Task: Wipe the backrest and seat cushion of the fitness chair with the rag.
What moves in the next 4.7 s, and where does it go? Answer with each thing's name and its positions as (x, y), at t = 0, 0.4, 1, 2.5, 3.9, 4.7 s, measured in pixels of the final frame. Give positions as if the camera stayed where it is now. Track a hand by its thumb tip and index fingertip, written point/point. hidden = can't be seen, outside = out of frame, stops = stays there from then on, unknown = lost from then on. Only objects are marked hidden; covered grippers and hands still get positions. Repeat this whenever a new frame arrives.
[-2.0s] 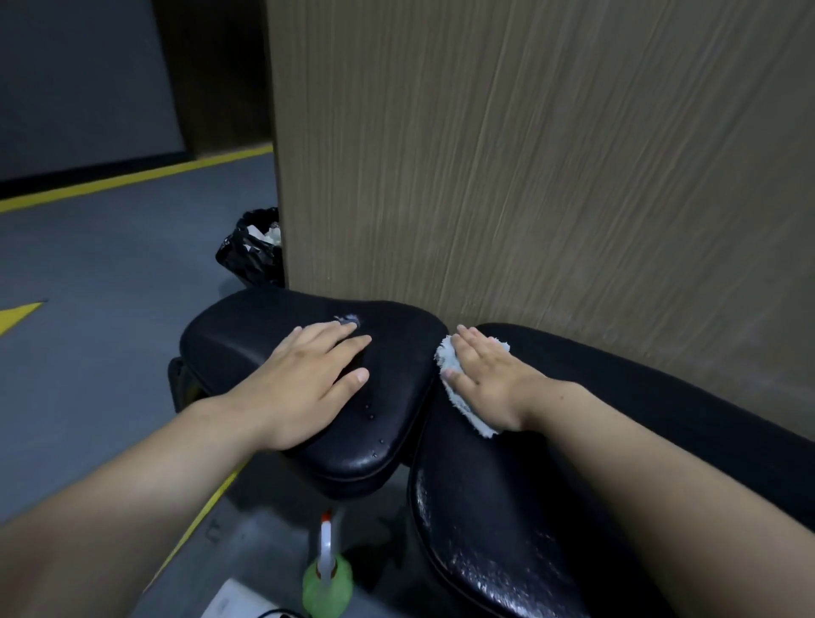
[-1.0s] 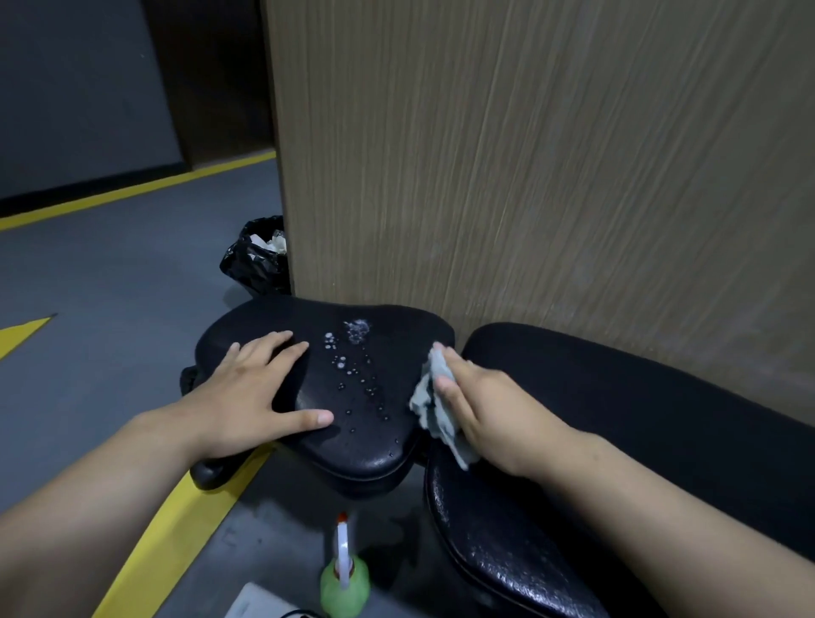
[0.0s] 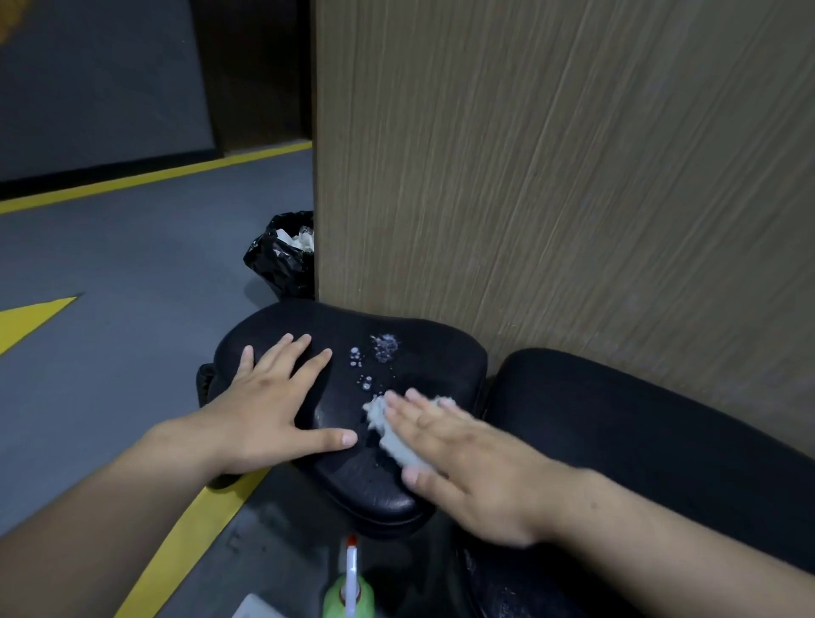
light blue-grey rag: (405, 431) (447, 369) (413, 445) (415, 465) (303, 380) (454, 366)
left hand: (351, 436)/(330, 343) (350, 453)/(330, 344) (332, 440)/(326, 342) (316, 445)/(298, 330) (264, 382)/(268, 331) (306, 413)/(268, 330)
right hand: (408, 465)/(391, 397) (438, 368)/(444, 329) (394, 456)/(394, 380) (400, 468)/(431, 439) (263, 398)/(298, 335) (444, 359)/(467, 327)

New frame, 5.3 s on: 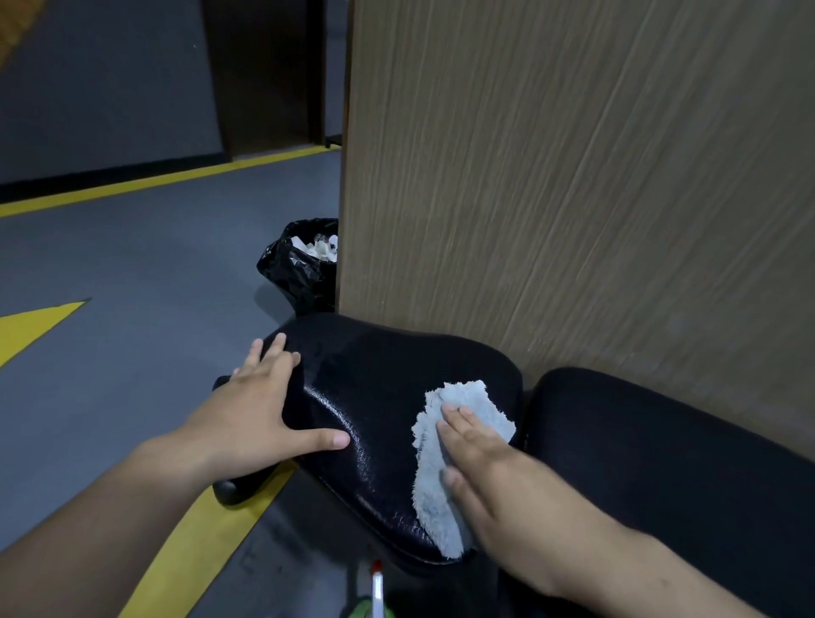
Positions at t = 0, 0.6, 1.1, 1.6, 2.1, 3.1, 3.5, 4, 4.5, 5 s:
light blue-grey rag: (452, 459) (454, 358) (347, 331) (287, 327) (259, 348) (389, 486) (396, 464) (416, 384) (471, 469) (477, 467)
left hand: (351, 439)/(301, 347) (348, 437)/(300, 345) (344, 434)/(298, 343) (307, 424)/(285, 337) (285, 431)/(238, 328) (314, 363)/(307, 328) (321, 371)/(314, 335) (327, 367)/(317, 333) (455, 428)/(429, 429) (450, 447)/(434, 444)
right hand: (441, 465)/(430, 411) (447, 357)/(445, 329) (354, 317)/(364, 319) (297, 313)/(298, 306) (261, 335)/(259, 319) (365, 506)/(419, 466) (377, 474)/(438, 398) (391, 391)/(438, 349) (510, 417)/(497, 391) (498, 467)/(475, 424)

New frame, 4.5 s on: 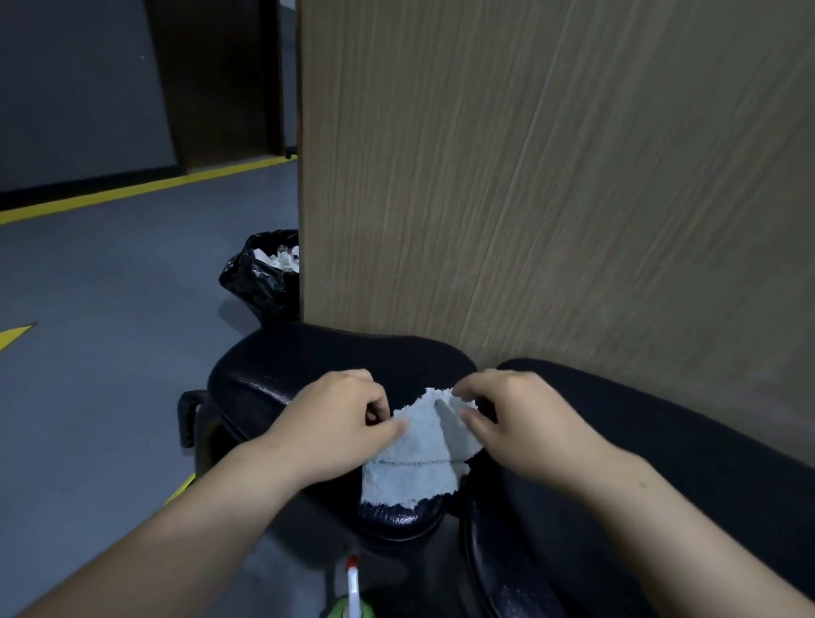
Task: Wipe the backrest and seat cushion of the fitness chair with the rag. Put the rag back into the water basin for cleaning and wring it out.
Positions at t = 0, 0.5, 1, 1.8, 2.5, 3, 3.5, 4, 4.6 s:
light blue-grey rag: (420, 449) (427, 447) (432, 423) (422, 387) (379, 381) (379, 377) (412, 389) (478, 446) hidden
left hand: (411, 418)/(388, 421) (407, 435)/(393, 434) (409, 376)/(405, 392) (355, 384)/(342, 380) (340, 347)/(325, 314) (376, 378)/(375, 342) (430, 396)/(402, 360) outside/(656, 501) outside
right hand: (459, 404)/(448, 382) (451, 450)/(431, 414) (444, 423)/(451, 396) (489, 383)/(490, 393) (438, 371)/(449, 358) (398, 396)/(419, 357) (475, 408)/(491, 365) outside outside

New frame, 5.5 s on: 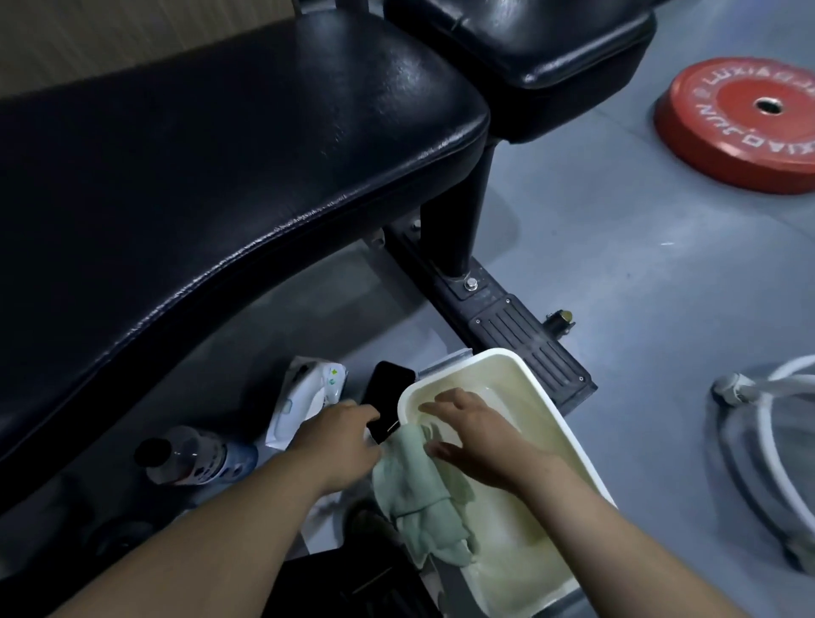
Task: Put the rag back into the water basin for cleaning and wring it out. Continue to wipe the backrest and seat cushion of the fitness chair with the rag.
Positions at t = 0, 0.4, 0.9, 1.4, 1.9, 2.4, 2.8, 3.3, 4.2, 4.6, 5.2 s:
mint green cloth: (420, 497) (420, 497) (444, 393) (392, 174) (357, 104) (340, 92) (342, 51) (339, 42) (513, 13) (508, 17) (514, 22)
left hand: (381, 443)/(381, 422) (396, 455)/(388, 448) (397, 366)/(391, 364) (274, 112)/(290, 96) (246, 45)/(279, 47) (306, 62)/outside (257, 107)/(226, 55) (265, 121)/(225, 59) stops
right hand: (426, 444)/(419, 401) (431, 445)/(435, 431) (504, 382)/(495, 351) (517, 75)/outside outside (343, 4)/outside (279, 51)/(299, 10) (302, 34)/(302, 15) (482, 6)/outside (478, 14)/outside (480, 18)/outside

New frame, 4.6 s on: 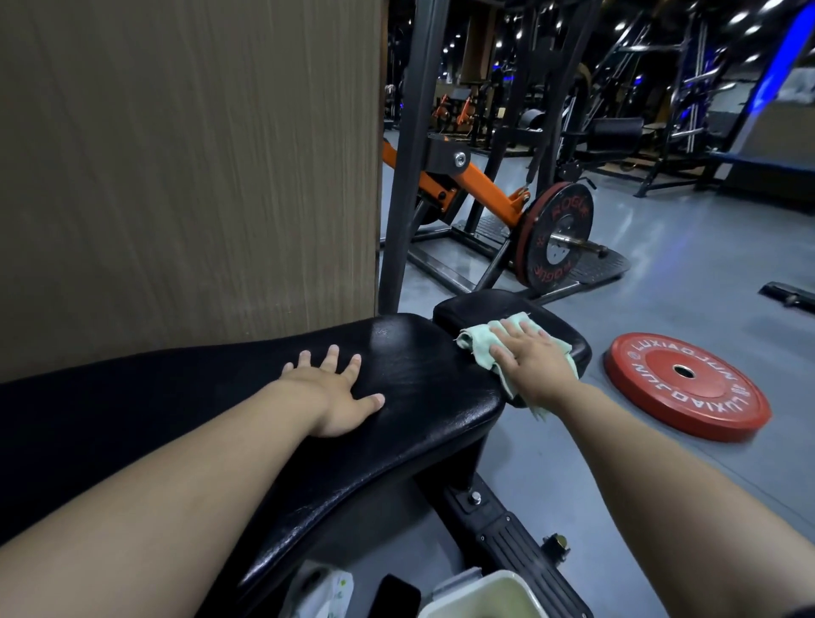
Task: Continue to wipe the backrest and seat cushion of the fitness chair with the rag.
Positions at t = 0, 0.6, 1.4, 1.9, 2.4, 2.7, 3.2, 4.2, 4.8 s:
mint green cloth: (513, 353) (517, 354) (514, 353) (515, 350) (512, 349) (513, 350) (516, 350) (518, 344) (550, 337)
left hand: (382, 394)/(356, 352) (383, 393)/(357, 351) (381, 393)/(358, 349) (380, 392)/(357, 349) (379, 393)/(357, 350) (379, 393)/(357, 350) (386, 389)/(359, 346) (473, 371)/(443, 330) (473, 371)/(445, 331)
right hand: (496, 344)/(493, 322) (497, 345)/(493, 323) (493, 343)/(491, 325) (496, 346)/(492, 323) (493, 348)/(493, 327) (494, 349)/(491, 325) (491, 344)/(488, 320) (489, 344)/(485, 312) (536, 336)/(524, 315)

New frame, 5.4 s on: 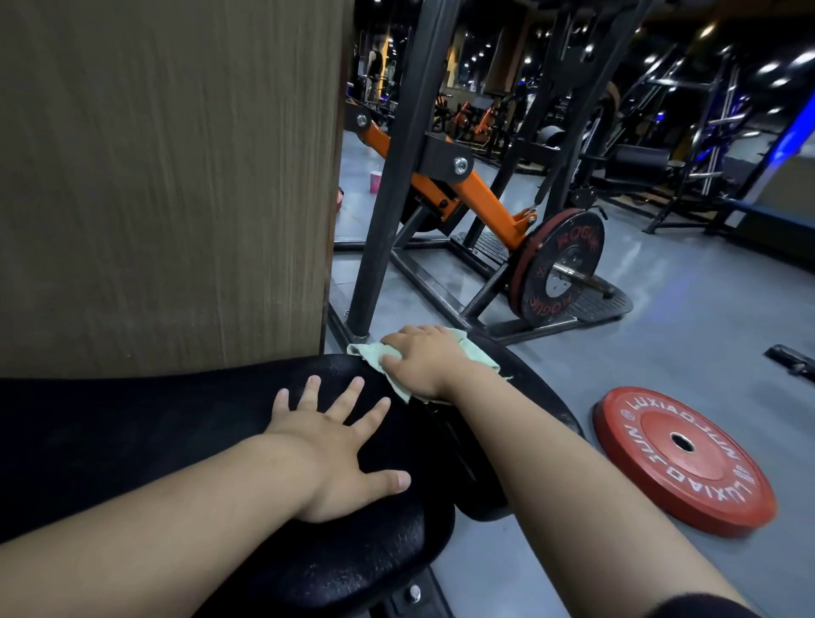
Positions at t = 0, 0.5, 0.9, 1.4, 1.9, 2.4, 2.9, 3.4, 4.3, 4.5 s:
mint green cloth: (423, 362) (445, 344) (500, 368) (547, 435) (503, 450) (463, 399) (436, 367) (440, 437) (348, 513) (355, 451)
left hand: (408, 473)/(388, 395) (407, 474)/(389, 397) (412, 476)/(391, 397) (416, 480)/(394, 402) (410, 478)/(390, 400) (409, 472)/(387, 396) (406, 473)/(384, 395) (373, 455)/(337, 364) (257, 586)/(250, 441) (260, 577)/(253, 439)
right hand: (383, 353)/(382, 337) (433, 327)/(444, 345) (501, 365)/(498, 336) (549, 441)/(532, 401) (461, 459)/(471, 416) (417, 396)/(426, 352) (399, 357)/(408, 331) (416, 403)/(418, 390) (327, 508)/(335, 438) (315, 437)/(333, 385)

